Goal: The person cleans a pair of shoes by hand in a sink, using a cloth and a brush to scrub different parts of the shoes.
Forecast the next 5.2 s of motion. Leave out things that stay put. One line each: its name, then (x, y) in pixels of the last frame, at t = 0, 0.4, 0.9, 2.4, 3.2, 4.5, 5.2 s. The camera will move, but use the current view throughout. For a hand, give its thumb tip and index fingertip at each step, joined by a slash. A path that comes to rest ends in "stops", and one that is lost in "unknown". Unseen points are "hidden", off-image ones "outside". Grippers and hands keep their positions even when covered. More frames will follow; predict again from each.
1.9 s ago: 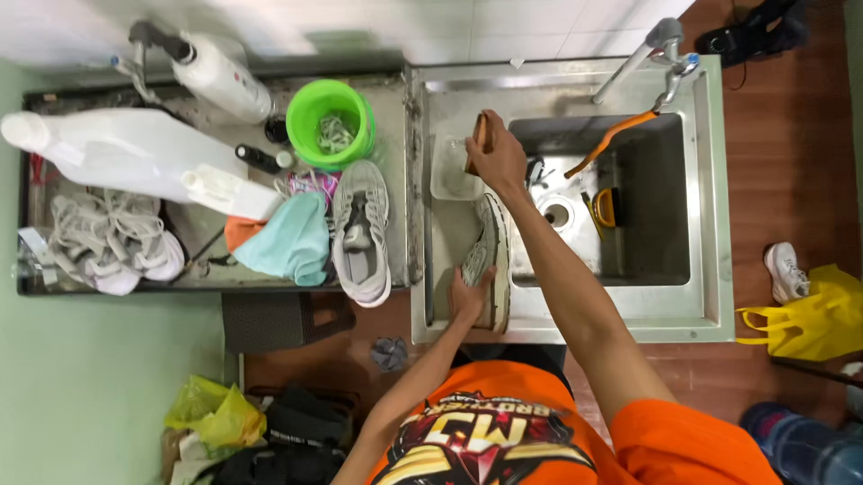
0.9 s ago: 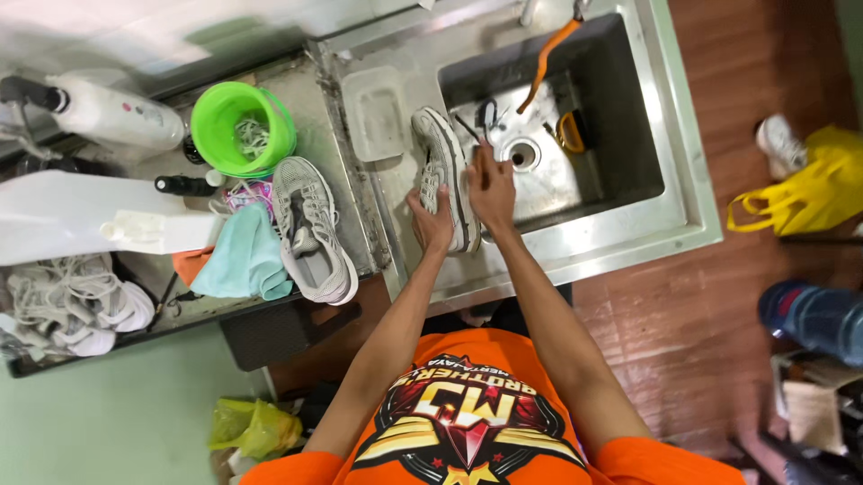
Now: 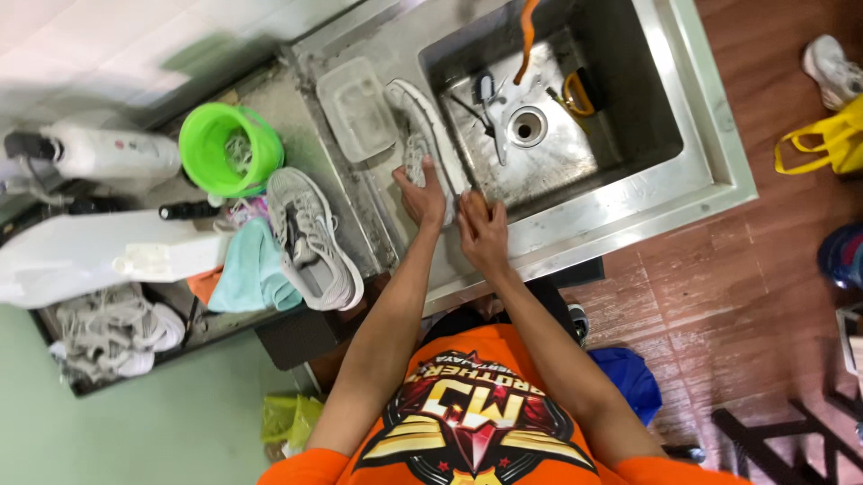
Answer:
grey sneaker with white sole: (427, 145) (432, 148) (434, 142) (431, 142) (423, 149) (427, 149) (442, 157)
wooden scrub brush: (476, 206) (478, 215) (479, 185) (474, 187) (467, 179) (442, 95) (418, 83)
right hand: (459, 215)/(461, 194) (464, 222)/(464, 202) (469, 191)/(471, 171) (460, 194)/(461, 173) (451, 178)/(456, 162) (424, 98)/(423, 79) (403, 72)/(407, 75)

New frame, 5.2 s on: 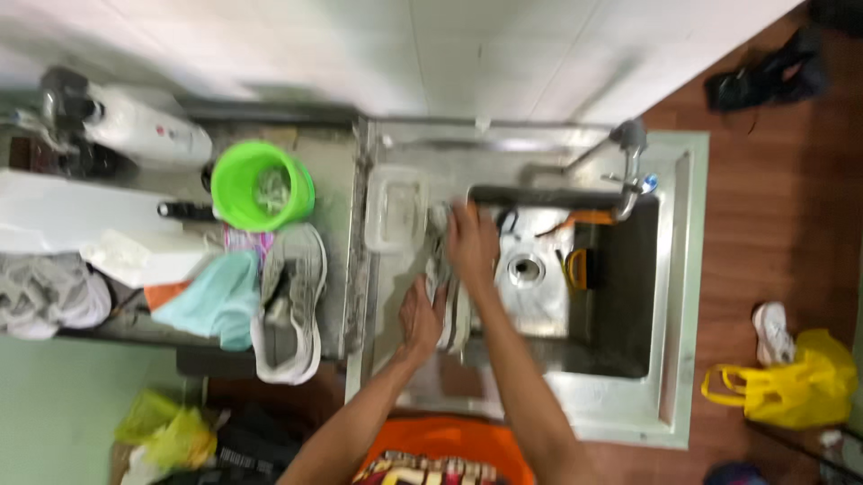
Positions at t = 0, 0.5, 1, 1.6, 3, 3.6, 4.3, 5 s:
wooden scrub brush: (461, 220) (436, 185) (459, 349) (467, 335) (459, 358) (474, 288) (495, 253) (474, 202)
left hand: (441, 287)/(427, 280) (431, 281)/(414, 274) (427, 298)/(400, 286) (457, 306)/(438, 294) (452, 299)/(447, 292) (440, 301)/(440, 316) (460, 299)/(453, 315) (465, 299)/(448, 324)
right hand: (453, 207)/(455, 207) (428, 181)/(430, 169) (458, 345)/(464, 326) (456, 328)/(476, 318) (441, 352)/(454, 343) (452, 282)/(461, 271) (480, 246)/(487, 233) (461, 200)/(462, 189)

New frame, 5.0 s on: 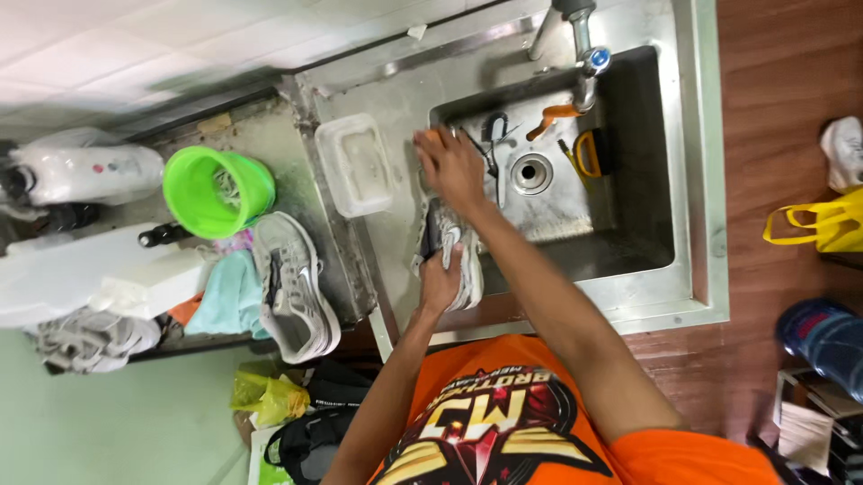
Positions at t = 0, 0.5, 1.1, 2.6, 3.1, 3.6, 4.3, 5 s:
grey sneaker with white sole: (452, 240) (450, 242) (432, 251) (430, 247) (427, 244) (433, 235) (436, 223) (431, 243)
wooden scrub brush: (431, 144) (429, 153) (456, 227) (463, 330) (456, 308) (459, 280) (477, 324) (474, 324)
left hand: (457, 245)/(448, 272) (452, 245)/(450, 274) (431, 258)/(443, 273) (423, 257)/(432, 271) (429, 259)/(435, 275) (436, 253)/(445, 267) (439, 240)/(427, 243) (455, 269)/(434, 259)
right hand: (416, 148)/(415, 134) (422, 148)/(417, 132) (439, 229)/(438, 214) (449, 328)/(449, 319) (441, 303)/(438, 296) (446, 276)/(449, 268) (456, 325)/(464, 315) (454, 328)/(461, 315)

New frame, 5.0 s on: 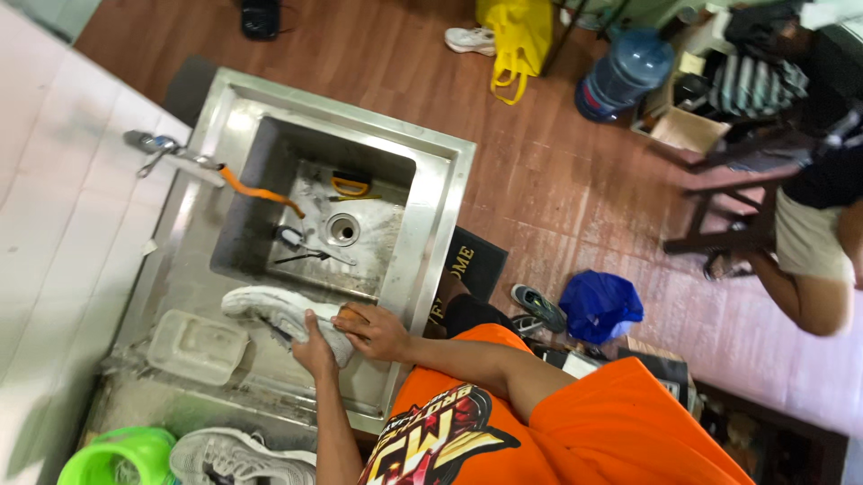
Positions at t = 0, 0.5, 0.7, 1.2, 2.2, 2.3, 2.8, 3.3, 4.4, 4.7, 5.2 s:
wooden scrub brush: (351, 317) (354, 311) (334, 299) (321, 291) (325, 293) (314, 295) (316, 292) (334, 313) (307, 293) (351, 320) (322, 301)
left hand: (314, 310)/(311, 327) (309, 304)/(312, 318) (310, 305)/(315, 317) (306, 304)/(320, 319) (305, 302)/(318, 310) (303, 304)/(313, 311) (312, 311)/(313, 330) (297, 314)/(313, 319) (284, 305)/(297, 317) (302, 313)/(318, 319) (304, 312)/(320, 329)
right hand: (345, 335)/(333, 322) (346, 324)/(339, 313) (325, 312)/(316, 300) (311, 303)/(304, 289) (313, 307)/(308, 296) (303, 306)/(296, 293) (308, 307)/(305, 300) (330, 328)/(318, 318) (298, 304)/(289, 293) (347, 329)/(335, 326) (315, 312)/(307, 301)

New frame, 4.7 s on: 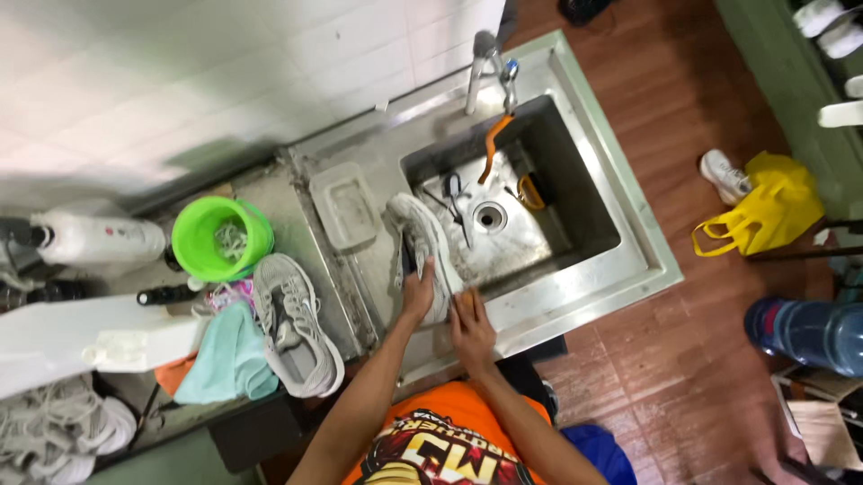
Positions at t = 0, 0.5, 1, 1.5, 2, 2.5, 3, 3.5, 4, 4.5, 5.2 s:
wooden scrub brush: (465, 304) (456, 267) (453, 256) (452, 294) (460, 303) (460, 269) (447, 235) (438, 176) (425, 193) (436, 198) (449, 186)
left hand: (432, 258)/(429, 268) (433, 258)/(421, 275) (431, 252)/(428, 269) (427, 253)/(425, 268) (431, 253)/(423, 265) (432, 258)/(423, 271) (422, 258)/(431, 282) (437, 249)/(436, 269) (439, 260)/(433, 288) (443, 260)/(438, 284) (448, 254)/(442, 286)
right hand: (455, 306)/(451, 297) (444, 269)/(447, 255) (439, 257)/(442, 244) (440, 300)/(440, 284) (444, 306)/(445, 293) (445, 268)/(450, 256) (433, 236)/(435, 222) (429, 184)/(431, 161) (418, 195)/(412, 185) (424, 209)/(421, 204) (440, 183)/(439, 169)

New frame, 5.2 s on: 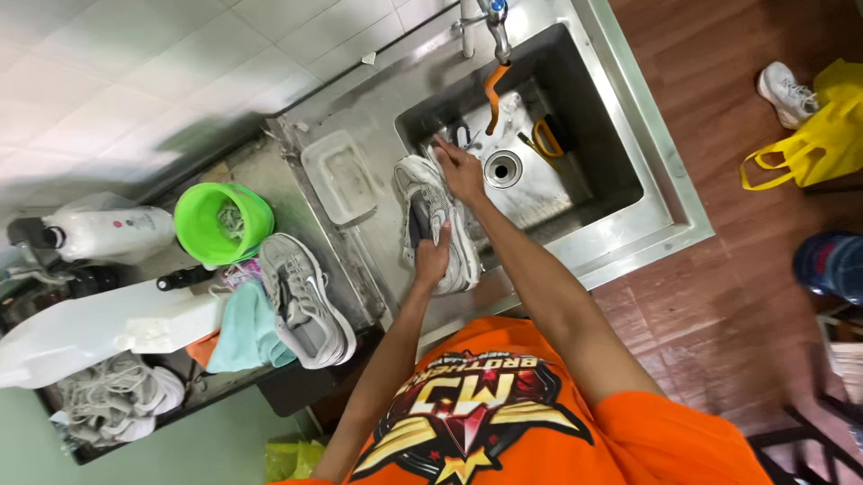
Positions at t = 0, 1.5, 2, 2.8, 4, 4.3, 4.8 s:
grey sneaker with white sole: (436, 222) (441, 205) (443, 214) (432, 218) (428, 224) (427, 220) (436, 228)
wooden scrub brush: (444, 152) (491, 240) (484, 257) (479, 272) (474, 255) (472, 257) (404, 144)
left hand: (449, 224)/(446, 255) (458, 217)/(448, 232) (461, 222)/(443, 244) (441, 223)/(431, 239) (434, 226)/(430, 255) (437, 227)/(434, 255) (441, 220)/(438, 251)
right hand: (433, 150)/(432, 133) (472, 247)/(479, 231) (476, 255)/(484, 239) (466, 273)/(468, 262) (469, 249)/(469, 243) (467, 258)/(468, 243) (391, 139)/(396, 139)

